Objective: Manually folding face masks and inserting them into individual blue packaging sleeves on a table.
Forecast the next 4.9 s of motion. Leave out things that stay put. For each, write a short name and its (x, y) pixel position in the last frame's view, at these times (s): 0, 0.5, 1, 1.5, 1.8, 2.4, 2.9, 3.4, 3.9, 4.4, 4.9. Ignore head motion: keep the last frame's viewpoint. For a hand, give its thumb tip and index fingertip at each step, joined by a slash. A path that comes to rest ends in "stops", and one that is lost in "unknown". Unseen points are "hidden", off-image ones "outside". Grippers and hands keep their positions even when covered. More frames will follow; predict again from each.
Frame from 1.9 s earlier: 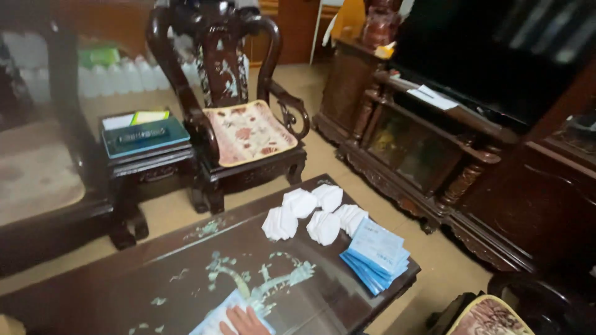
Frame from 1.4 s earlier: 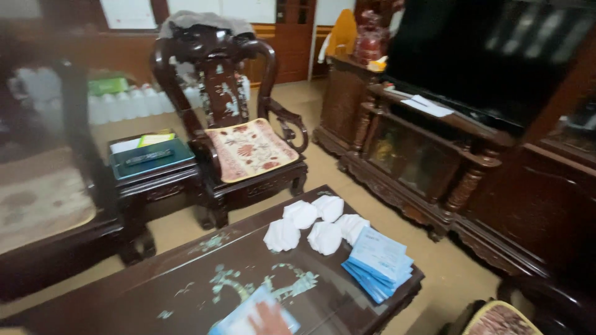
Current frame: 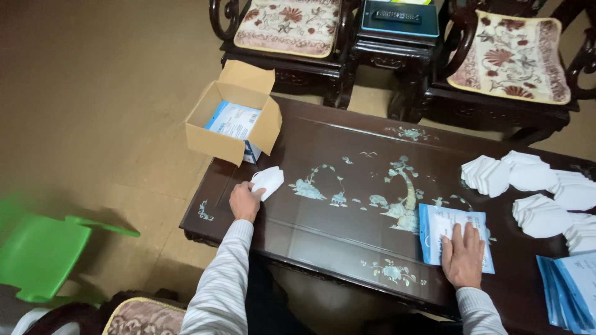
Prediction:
blue and white packaging sleeve: (454, 238) (454, 238) (454, 238) (454, 238) (454, 238) (454, 238) (455, 236) (435, 233) (385, 226) stops
white face mask: (267, 181) (351, 209) (362, 205) (362, 203) (362, 209) (356, 212) (359, 215) (368, 225) (350, 221) hidden hidden
left hand: (264, 191)/(254, 188) (339, 207)/(333, 204) (361, 210)/(355, 211) (362, 212)/(359, 213) (358, 216)/(359, 215) (357, 207)/(353, 207) (358, 211)/(354, 209) (368, 220)/(365, 220) (354, 222)/(352, 223) (388, 216)/(366, 214) (373, 222)/(367, 226)
right hand: (445, 240)/(456, 225) (394, 210)/(399, 203) (367, 212)/(367, 215) (369, 211)/(367, 214) (369, 214)/(368, 214) (375, 214)/(381, 211) (423, 237)/(437, 232) (422, 237)/(425, 237) (363, 231)/(369, 230) (383, 227)/(395, 209) (381, 227)/(391, 209)

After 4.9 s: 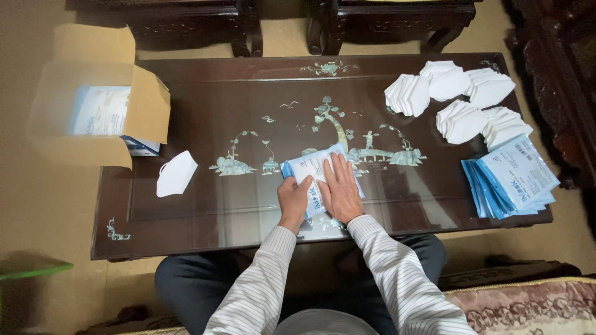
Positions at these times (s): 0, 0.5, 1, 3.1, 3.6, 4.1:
white face mask: (176, 174) (176, 174) (176, 174) hidden hidden (188, 162)

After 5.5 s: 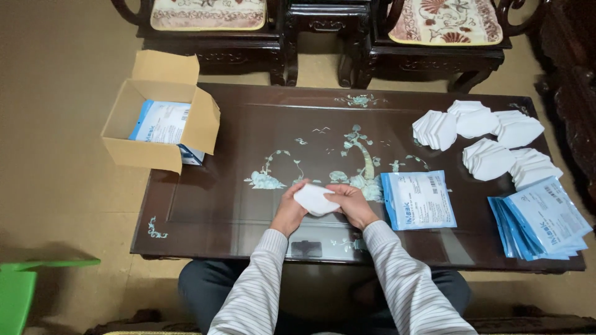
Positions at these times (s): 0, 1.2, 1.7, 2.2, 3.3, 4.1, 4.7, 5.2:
blue and white packaging sleeve: (419, 200) (417, 199) (359, 196) (344, 200) (347, 194) (139, 93) (170, 122) (156, 121)
white face mask: (316, 199) (322, 197) (331, 202) hidden hidden hidden hidden hidden
left hand: (304, 185)/(309, 181) (321, 192)/(320, 188) (330, 200)/(328, 199) (328, 182)/(332, 190) (344, 191)/(333, 193) (108, 99)/(105, 95) (176, 134)/(180, 119) (255, 201)/(245, 186)
right hand: (325, 193)/(327, 186) (397, 198)/(402, 199) (345, 201)/(347, 201) (348, 199)/(357, 179) (348, 196)/(352, 178) (369, 198)/(383, 184) stops

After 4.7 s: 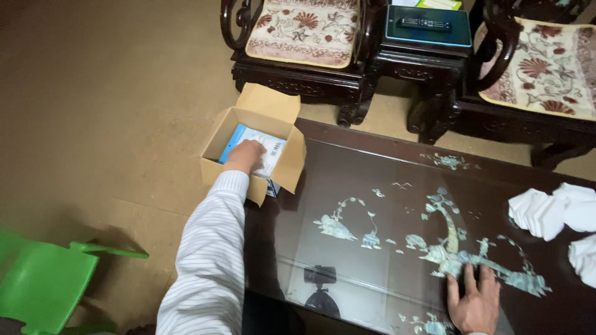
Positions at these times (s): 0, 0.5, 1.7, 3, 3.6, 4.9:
blue and white packaging sleeve: (253, 151) (240, 149) stops
stack of white face masks: (585, 260) (585, 260) (572, 262) (412, 270) (289, 219) (286, 223)
left hand: (258, 164)/(264, 150) (325, 254)/(319, 235) (324, 249)/(317, 234) (421, 276)/(398, 262) (290, 224)/(269, 209) (400, 258)/(395, 257)
right hand: (450, 278)/(468, 265) (449, 279)/(466, 269) (586, 266)/(585, 250) (420, 274)/(424, 270) (424, 283)/(440, 269) (406, 253)/(406, 258)

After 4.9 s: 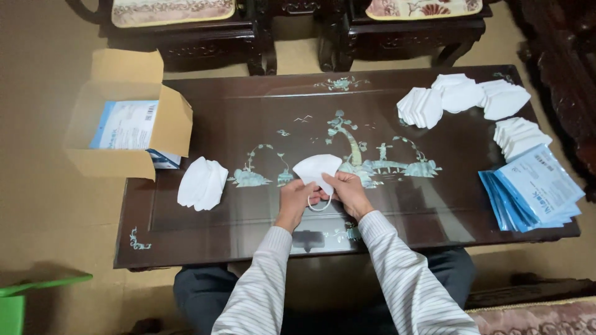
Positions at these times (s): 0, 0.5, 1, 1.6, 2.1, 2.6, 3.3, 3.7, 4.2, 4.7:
white face mask: (318, 171) (314, 168) (314, 187) (314, 189) (314, 190) (316, 192) (334, 201) (324, 201) hidden hidden
blue and white packaging sleeve: (540, 181) (540, 181) (540, 181) (535, 185) (478, 175) (386, 177) (366, 180) (354, 186) (343, 184) (344, 182)
left hand: (314, 180)/(313, 181) (310, 182)/(311, 181) (302, 176)/(306, 177) (314, 182)/(309, 180) (315, 182)/(309, 181) (314, 182)/(310, 180) (333, 195)/(330, 194) (324, 193)/(323, 193) (343, 178)/(325, 184) (334, 185)/(330, 186)
right hand: (321, 174)/(323, 179) (323, 182)/(321, 180) (323, 181)/(327, 175) (525, 220)/(535, 209) (460, 194)/(463, 197) (359, 183)/(372, 175) (353, 196)/(354, 194) (333, 204)/(336, 205) (341, 187)/(348, 167) (340, 189)/(344, 169)

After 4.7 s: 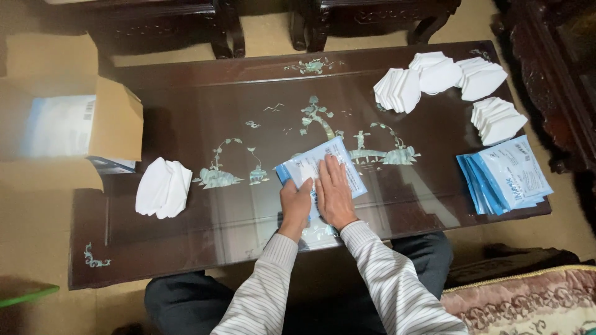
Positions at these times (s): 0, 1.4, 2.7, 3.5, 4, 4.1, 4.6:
blue and white packaging sleeve: (321, 174) (405, 163) stops
white face mask: hidden hidden (291, 180) (290, 164) (295, 185) (288, 184) (290, 181)
left hand: (311, 178)/(307, 178) (159, 189)/(146, 185) (280, 184)/(274, 178) (289, 177)/(288, 176) (284, 181)/(285, 176) (265, 171)/(282, 168) (288, 175)/(286, 174)
right hand: (317, 182)/(321, 160) (390, 164)/(397, 153) (311, 175)/(305, 168) (298, 175)/(298, 175) (306, 175)/(303, 172) (302, 175)/(303, 168) (368, 159)/(374, 152)

